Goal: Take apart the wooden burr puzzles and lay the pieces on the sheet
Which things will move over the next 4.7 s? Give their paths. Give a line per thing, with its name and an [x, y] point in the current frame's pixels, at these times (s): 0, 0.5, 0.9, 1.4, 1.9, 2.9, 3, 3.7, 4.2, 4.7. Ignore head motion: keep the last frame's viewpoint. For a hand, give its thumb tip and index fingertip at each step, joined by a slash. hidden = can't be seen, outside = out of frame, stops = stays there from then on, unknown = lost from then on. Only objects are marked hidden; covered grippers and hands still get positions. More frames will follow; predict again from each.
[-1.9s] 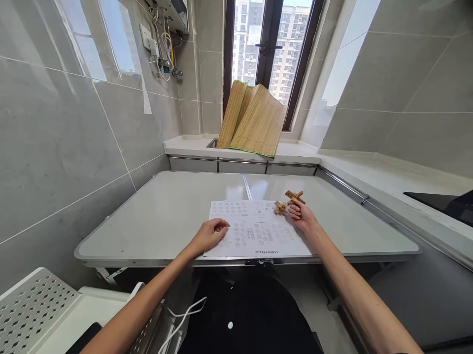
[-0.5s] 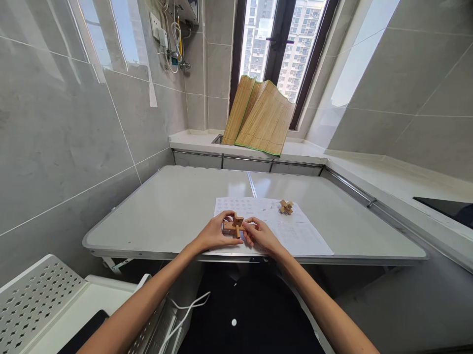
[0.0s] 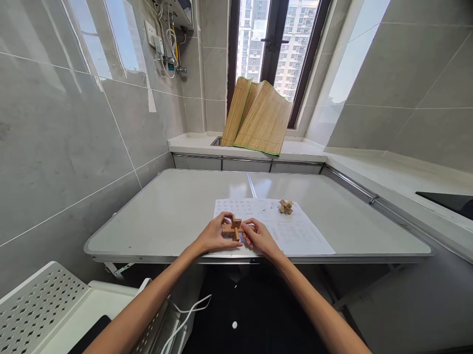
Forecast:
flat slotted wooden puzzle piece: [230, 230] [232, 227] [234, 225] [234, 227] [238, 227] [255, 228] stops
flat slotted wooden puzzle piece: [236, 232] [238, 228] [237, 223] [236, 226] [238, 223] [236, 221] [237, 221] [240, 223] [240, 222] [243, 217]
flat slotted wooden puzzle piece: [236, 225] [239, 231] stops
right hand: [242, 223]/[243, 227] [245, 223]/[243, 225] [251, 220]/[246, 217] [246, 226]/[242, 225] [241, 227]/[245, 214] [255, 232]/[260, 216] [253, 233]/[257, 219] [248, 223]/[245, 221] [247, 222]/[246, 222] [246, 219]/[246, 219]

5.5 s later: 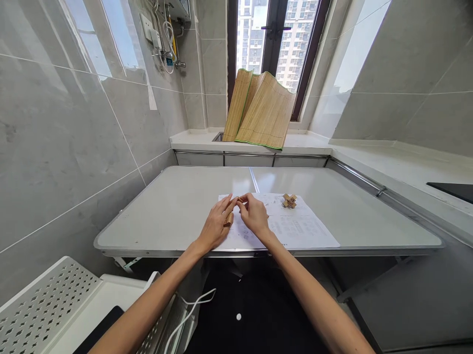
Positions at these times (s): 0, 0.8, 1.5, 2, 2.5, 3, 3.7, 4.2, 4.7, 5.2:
flat slotted wooden puzzle piece: [257, 222] [257, 222] [257, 222] [257, 222] [257, 222] [257, 222] [257, 222] [261, 216] [242, 205] [229, 202]
flat slotted wooden puzzle piece: [240, 199] [249, 196] [272, 224] [270, 226] [268, 226] [266, 225] [265, 225] [266, 220] [247, 208] [235, 204]
flat slotted wooden puzzle piece: [230, 218] [231, 220] [228, 215] [230, 216] [231, 217] [229, 219] [242, 216] [256, 213] [238, 202] [223, 201]
left hand: [232, 216]/[238, 199] [232, 218]/[242, 205] [234, 219]/[231, 217] [233, 222]/[236, 209] [233, 222]/[238, 214] [232, 222]/[235, 214] [242, 220]/[239, 212] [269, 229]/[261, 210] [246, 212]/[241, 200] [221, 211]/[213, 200]
right hand: [240, 202]/[240, 203] [251, 196]/[255, 198] [277, 213]/[279, 215] [277, 216]/[278, 218] [277, 217]/[276, 219] [278, 219]/[275, 220] [276, 218]/[274, 220] stops

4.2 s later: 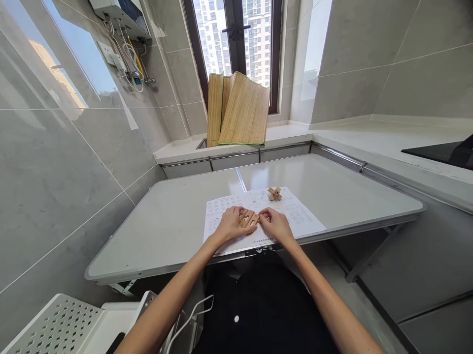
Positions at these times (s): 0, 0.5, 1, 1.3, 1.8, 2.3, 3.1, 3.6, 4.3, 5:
flat slotted wooden puzzle piece: [248, 217] [229, 210] [217, 210] stops
flat slotted wooden puzzle piece: [253, 220] [234, 212] [222, 211] stops
flat slotted wooden puzzle piece: [242, 215] [225, 208] [211, 209] stops
notched wooden puzzle block: [275, 194] [275, 194] [275, 194] [275, 194] [275, 196] [248, 204] [212, 228] [213, 228] [214, 228] [217, 232]
left hand: [256, 229]/[247, 211] [234, 215]/[228, 205] [208, 220]/[200, 210] [189, 213]/[190, 214] [196, 221]/[196, 220] [198, 223]/[199, 222] [219, 232]/[218, 223] [220, 229]/[216, 222] [220, 234]/[216, 219] [226, 242]/[218, 218]
right hand: [262, 216]/[260, 217] [261, 218]/[259, 217] [261, 219]/[258, 218] [262, 218]/[259, 217] [275, 197]/[276, 192] [251, 201]/[253, 201] [217, 234]/[221, 232] [223, 230]/[224, 231] [222, 235]/[224, 228] [224, 227]/[217, 224]

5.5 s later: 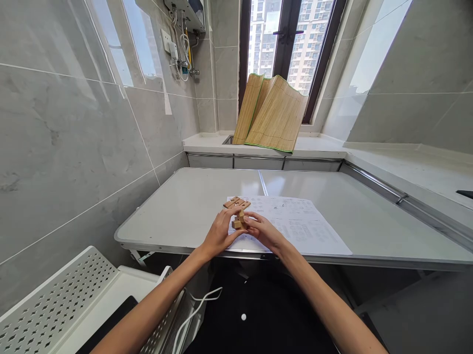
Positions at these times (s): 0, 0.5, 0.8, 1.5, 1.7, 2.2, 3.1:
notched wooden puzzle block: hidden [245, 211] [240, 217] [240, 219] [242, 223] [266, 217] [251, 222]
left hand: [245, 231]/[243, 210] [242, 219]/[241, 225] [236, 215]/[236, 223] [237, 217]/[236, 226] [240, 221]/[239, 229] [239, 223]/[238, 223] [242, 233]/[237, 222]
right hand: [244, 218]/[240, 215] [247, 220]/[246, 209] [253, 213]/[252, 207] [244, 231]/[245, 205] [240, 233]/[237, 213] [261, 223]/[266, 210] [250, 231]/[244, 213]

